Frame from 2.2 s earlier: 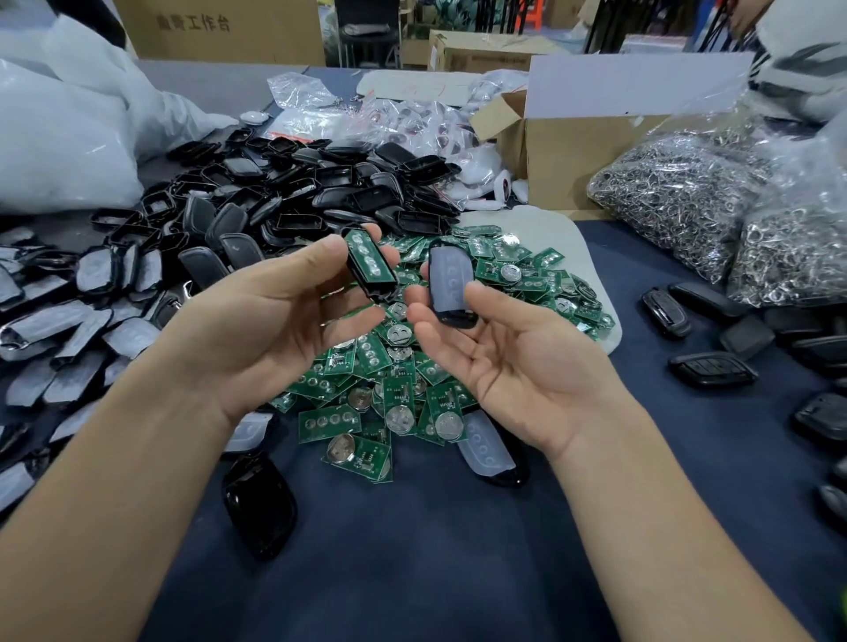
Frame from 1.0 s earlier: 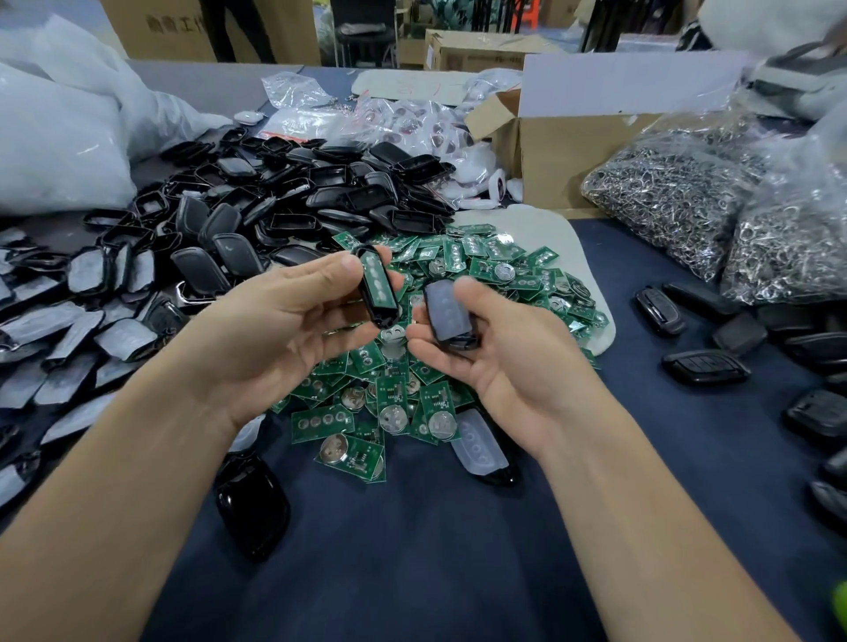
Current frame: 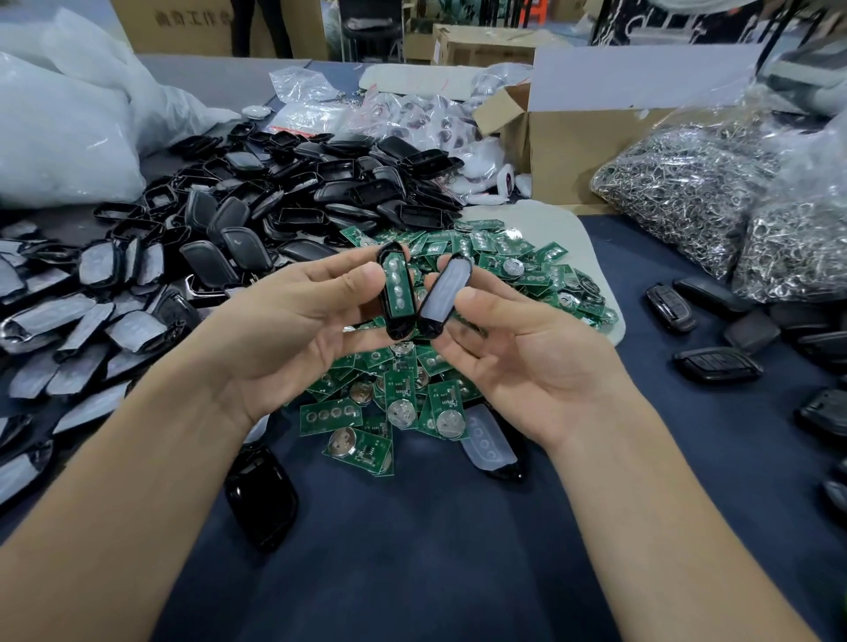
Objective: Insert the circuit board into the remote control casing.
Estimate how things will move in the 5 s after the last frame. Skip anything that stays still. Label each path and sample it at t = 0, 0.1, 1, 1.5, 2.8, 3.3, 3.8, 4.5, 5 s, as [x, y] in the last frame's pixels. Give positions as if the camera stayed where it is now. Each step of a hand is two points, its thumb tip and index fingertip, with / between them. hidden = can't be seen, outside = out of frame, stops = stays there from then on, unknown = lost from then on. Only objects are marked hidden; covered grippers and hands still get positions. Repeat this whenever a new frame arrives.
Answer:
black remote casing half with fitted circuit board: [397, 290] [397, 290] [413, 315] [412, 315] [433, 300] [418, 287] [423, 295] [426, 291] [435, 276]
black remote cover with grey button pad: [445, 294] [440, 295] [421, 313] [419, 313] [437, 300] [422, 284] [425, 294] [429, 289] [437, 273]
left hand: [380, 273]/[409, 264] [380, 272]/[409, 268] [410, 311]/[420, 284] [407, 317]/[416, 286] [416, 300]/[430, 270] [409, 279]/[422, 264] [403, 278]/[421, 271] [424, 296]/[431, 267] [433, 292]/[427, 245]
right hand: [456, 305]/[434, 265] [451, 307]/[433, 268] [408, 335]/[416, 298] [402, 338]/[414, 295] [421, 305]/[425, 280] [420, 300]/[422, 271] [436, 296]/[435, 284] [436, 299]/[439, 267] [440, 296]/[445, 272]

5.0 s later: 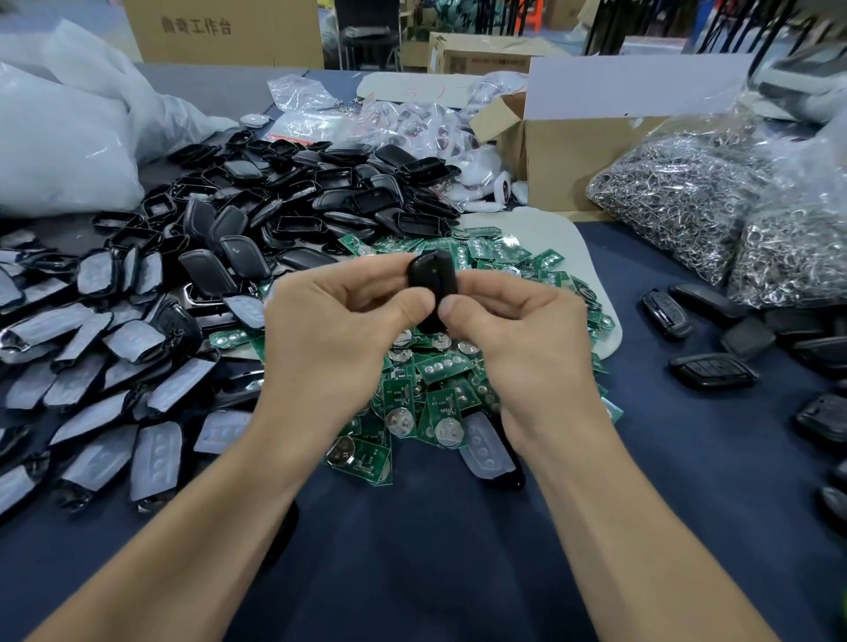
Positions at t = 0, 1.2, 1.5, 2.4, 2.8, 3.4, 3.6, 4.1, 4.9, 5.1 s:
black remote casing half with fitted circuit board: [431, 285] [418, 304] [427, 301] [427, 301] [427, 276] [431, 274] [437, 297] [452, 313] [448, 301] [485, 272]
black remote cover with grey button pad: [434, 282] [421, 301] [427, 298] [427, 298] [428, 274] [434, 273] [440, 294] [453, 309] [449, 299] [486, 271]
left hand: [430, 301]/[423, 255] [432, 299]/[431, 272] [438, 316]/[435, 279] [436, 310]/[442, 273] [428, 304]/[435, 273] [423, 287]/[429, 277] [432, 304]/[440, 274] [451, 320]/[457, 273] [445, 304]/[456, 275] [407, 279]/[408, 256]
right hand: [437, 305]/[442, 281] [438, 304]/[437, 285] [431, 319]/[443, 289] [440, 320]/[443, 289] [441, 298]/[441, 290] [425, 307]/[415, 317] [412, 327]/[401, 311] [442, 335]/[411, 311] [417, 343]/[411, 323] [463, 311]/[466, 294]

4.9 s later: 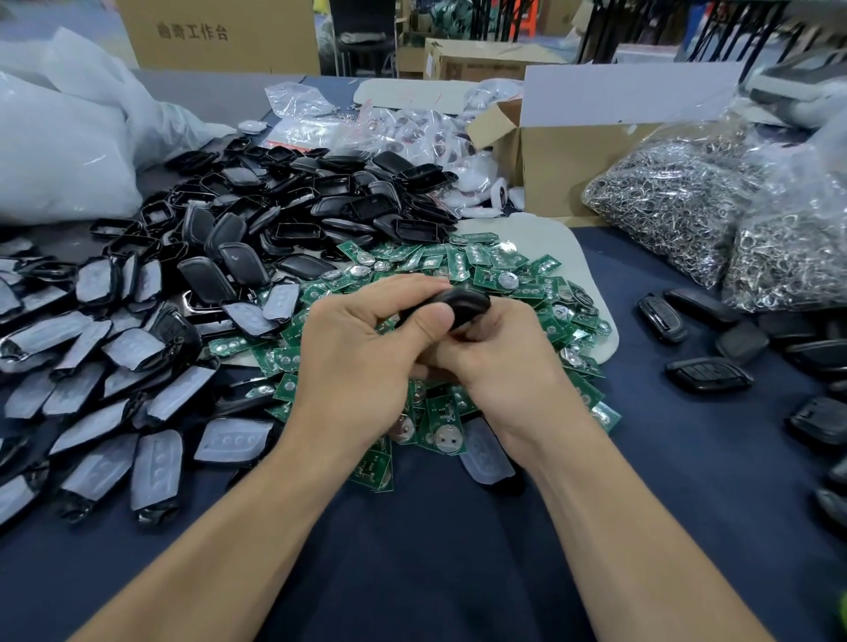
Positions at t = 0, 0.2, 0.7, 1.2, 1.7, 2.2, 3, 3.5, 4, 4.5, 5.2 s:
black remote casing half with fitted circuit board: [447, 308] [483, 279] hidden hidden hidden hidden hidden hidden hidden hidden hidden
black remote cover with grey button pad: [449, 306] [485, 277] hidden hidden hidden hidden hidden hidden hidden hidden hidden
glossy black remote casing half: hidden hidden hidden hidden hidden [392, 239] [385, 276] [403, 308] [419, 290] [422, 285] [418, 311]
green circuit board: hidden hidden hidden [454, 296] [439, 305] [464, 305] [452, 283] [429, 292] [457, 277] [433, 290] [425, 306]
left hand: [444, 311]/[456, 283] [406, 286]/[408, 263] [281, 276]/[284, 240] [291, 262]/[282, 176] [423, 223]/[427, 203] [401, 256]/[405, 241] [400, 267]/[413, 251] [391, 292]/[414, 280] [407, 291]/[422, 242] [418, 296]/[436, 242] [416, 317]/[433, 274]
right hand: [416, 350]/[410, 330] [462, 318]/[465, 300] [446, 333]/[446, 272] [462, 291]/[444, 286] [437, 298]/[433, 314] [447, 308]/[443, 301] [440, 309]/[445, 292] [432, 306]/[451, 311] [464, 289]/[472, 294] [447, 294]/[454, 303] [436, 314]/[455, 327]

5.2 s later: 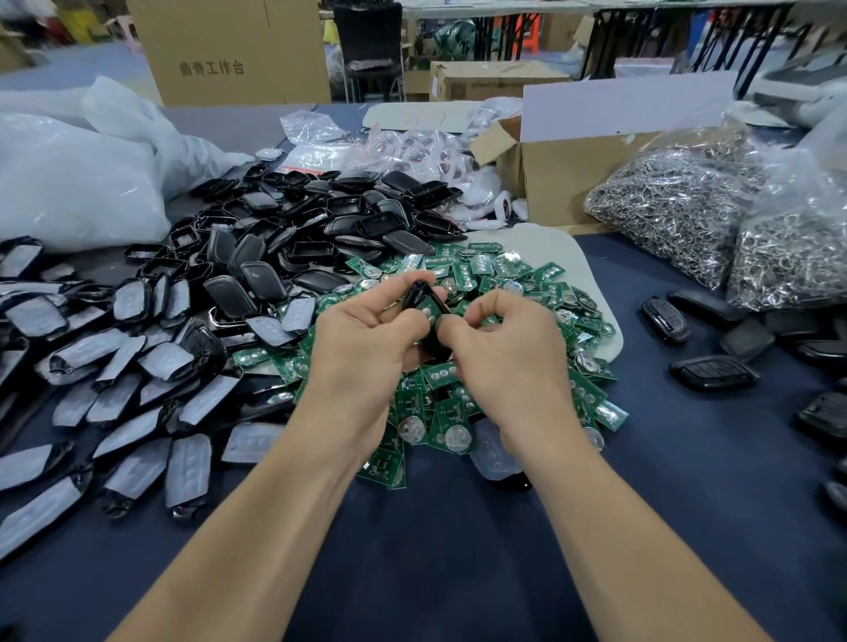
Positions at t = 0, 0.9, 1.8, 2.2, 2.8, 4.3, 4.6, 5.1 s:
glossy black remote casing half: [425, 318] [251, 268] [269, 278] [394, 315] [393, 316] [370, 293] [396, 311] [363, 292]
green circuit board: [431, 312] [251, 268] [271, 278] [394, 318] [391, 319] [367, 297] [393, 315] [359, 297]
black remote cover with grey button pad: hidden hidden [374, 269] [485, 296] [442, 298] [419, 289] [457, 324] [421, 328]
left hand: [424, 323]/[438, 282] [238, 260]/[245, 269] [259, 268]/[258, 271] [390, 304]/[398, 300] [377, 307]/[391, 300] [418, 306]/[413, 276] [420, 327]/[437, 298] [408, 304]/[396, 292]
right hand: [442, 319]/[461, 332] [353, 350]/[334, 329] [388, 279]/[362, 272] [465, 322]/[473, 301] [438, 333]/[448, 318] [470, 282]/[442, 323] [462, 321]/[462, 325] [439, 312]/[414, 327]

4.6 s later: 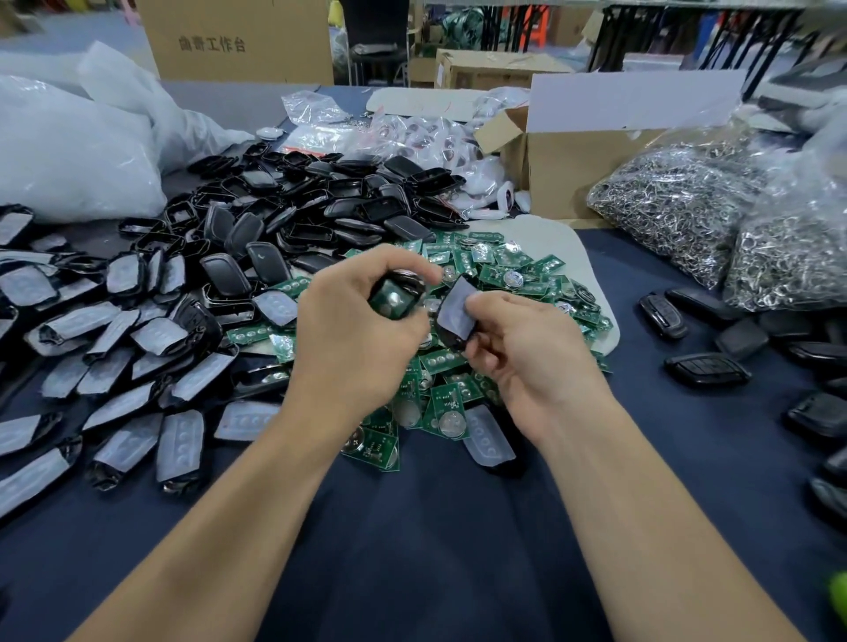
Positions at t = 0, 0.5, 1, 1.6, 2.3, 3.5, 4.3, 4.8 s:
glossy black remote casing half: [396, 294] [363, 274] [371, 305] [403, 276] [403, 287] [418, 294] [444, 303] [452, 295]
green circuit board: [393, 298] [359, 279] [380, 278] [403, 276] [403, 286] [420, 292] hidden hidden
black remote cover with grey button pad: [457, 311] [420, 312] [432, 303] [464, 279] [455, 283] [455, 286] [451, 300] [458, 294]
left hand: [419, 312]/[439, 283] [408, 288]/[398, 274] [384, 244]/[400, 264] [404, 296]/[396, 269] [399, 288]/[388, 249] [420, 301]/[422, 259] [432, 320]/[450, 274] [430, 326]/[457, 282]
right hand: [462, 308]/[461, 312] [439, 298]/[413, 312] [443, 304]/[401, 299] [470, 287]/[445, 273] [452, 294]/[438, 276] [445, 301]/[443, 282] [432, 312]/[445, 291] [437, 307]/[442, 304]

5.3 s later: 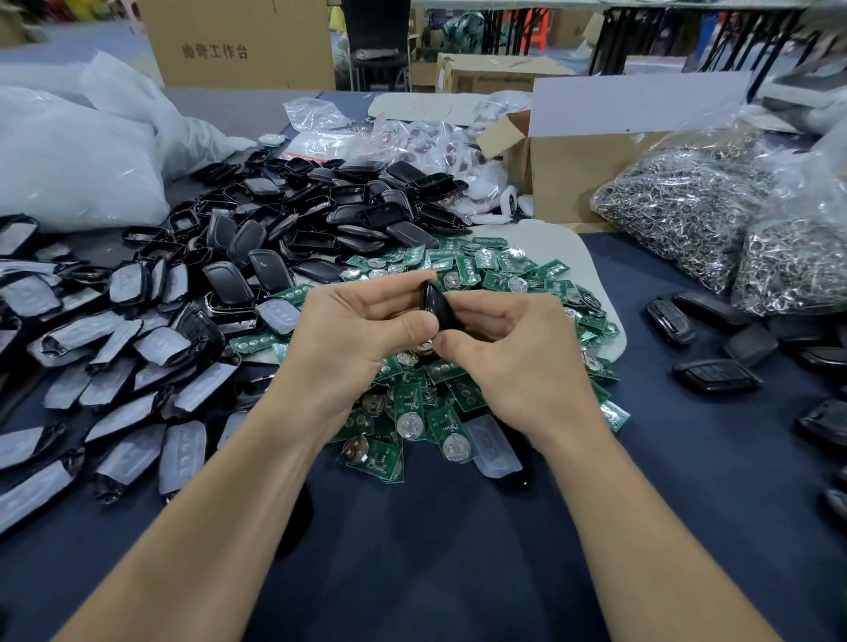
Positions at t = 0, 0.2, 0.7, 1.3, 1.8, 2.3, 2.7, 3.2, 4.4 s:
glossy black remote casing half: [438, 311] [431, 311] [444, 314] [437, 335] [457, 326] [456, 316] [452, 319] [440, 322] [453, 310]
black remote cover with grey button pad: [442, 310] [436, 310] [447, 313] [441, 334] [458, 322] [457, 312] [454, 317] [441, 319] [452, 306]
left hand: [436, 324]/[432, 274] [443, 327]/[430, 272] [448, 319]/[443, 277] [424, 307]/[432, 292] [434, 321]/[456, 302] [440, 317]/[453, 288] [434, 309]/[446, 291] [423, 309]/[436, 299] [444, 311]/[455, 288]
right hand: [434, 340]/[431, 297] [431, 342]/[429, 298] [440, 336]/[427, 315] [431, 336]/[440, 313] [439, 334]/[449, 314] [452, 319]/[454, 294] [452, 300]/[448, 260] [460, 335]/[451, 287] [453, 307]/[449, 291]

